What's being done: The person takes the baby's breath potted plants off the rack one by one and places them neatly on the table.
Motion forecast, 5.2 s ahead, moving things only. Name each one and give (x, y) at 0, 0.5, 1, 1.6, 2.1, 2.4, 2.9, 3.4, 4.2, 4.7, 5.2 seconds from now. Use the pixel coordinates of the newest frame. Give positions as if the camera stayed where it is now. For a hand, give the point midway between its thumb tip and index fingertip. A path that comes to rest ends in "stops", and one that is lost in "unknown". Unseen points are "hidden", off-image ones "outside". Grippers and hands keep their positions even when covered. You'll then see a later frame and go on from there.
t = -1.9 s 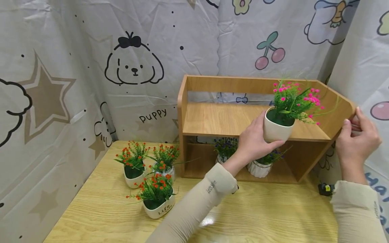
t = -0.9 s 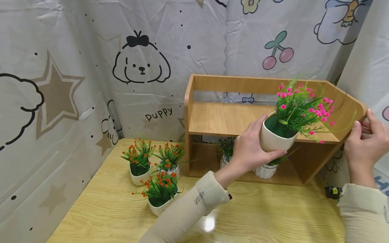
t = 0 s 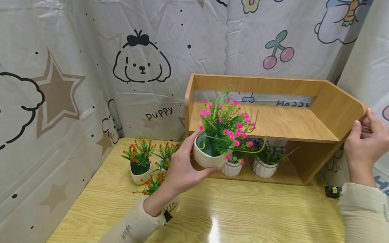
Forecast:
pink flower plant in white oval pot: (216, 140) (173, 147) (131, 155) (120, 175) (128, 181) (128, 184) (131, 185) stops
left hand: (210, 148) (171, 155) (135, 166) (121, 182) (126, 188) (126, 191) (129, 193) (125, 194) (124, 194) (128, 175) (217, 194)

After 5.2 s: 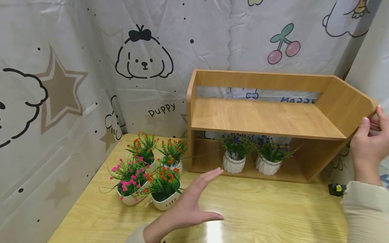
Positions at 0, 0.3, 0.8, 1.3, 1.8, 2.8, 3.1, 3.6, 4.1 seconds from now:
purple flower plant in white ribbed pot: (235, 155) (235, 155) (235, 155) (236, 151) (236, 151) (239, 159) (238, 166) (230, 179) (207, 189)
left hand: (219, 191) (245, 188) (228, 160) (232, 155) (234, 156) (237, 165) (235, 171) (229, 185) (207, 195)

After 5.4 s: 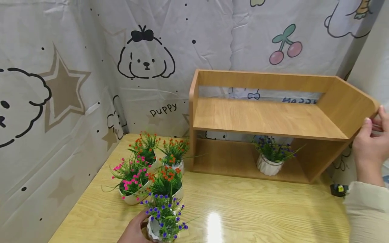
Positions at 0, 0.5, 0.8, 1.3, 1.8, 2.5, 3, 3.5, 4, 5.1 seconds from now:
purple flower plant in white ribbed pot: (163, 221) (158, 218) (156, 219) (156, 219) (158, 215) stops
left hand: (161, 217) (156, 220) (156, 220) (157, 221) (159, 219) (151, 211) (182, 194) (262, 185) (260, 159) (262, 158)

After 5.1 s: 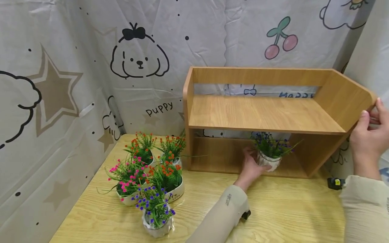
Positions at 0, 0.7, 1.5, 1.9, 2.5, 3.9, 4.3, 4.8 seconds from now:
purple flower plant in white ribbed pot: (269, 153) (269, 153) (269, 153) (268, 153) (268, 152) (268, 153) (267, 156) (263, 163)
left hand: (260, 155) (264, 154) (262, 154) (260, 154) (258, 155) (263, 156) (262, 160) (258, 167)

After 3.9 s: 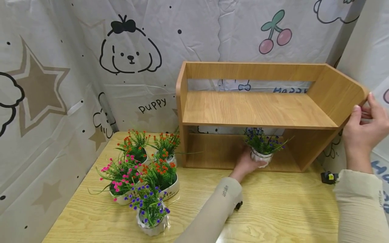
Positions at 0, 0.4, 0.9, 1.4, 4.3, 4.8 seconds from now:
purple flower plant in white ribbed pot: (262, 148) (261, 152) (257, 158) (253, 168) hidden hidden
left hand: (258, 152) (257, 156) (253, 163) (250, 170) unknown
right hand: (360, 99) (361, 99) (359, 99) (359, 100) (352, 105) (352, 105)

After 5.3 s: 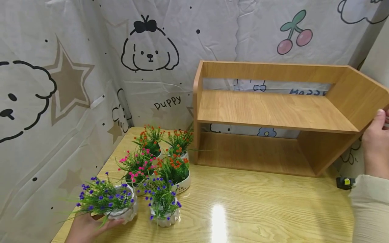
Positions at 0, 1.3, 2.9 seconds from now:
purple flower plant in white ribbed pot: (115, 201) (124, 204) (126, 204)
left hand: (117, 194) (130, 211) (108, 195)
right hand: (377, 109) (386, 106) (385, 106)

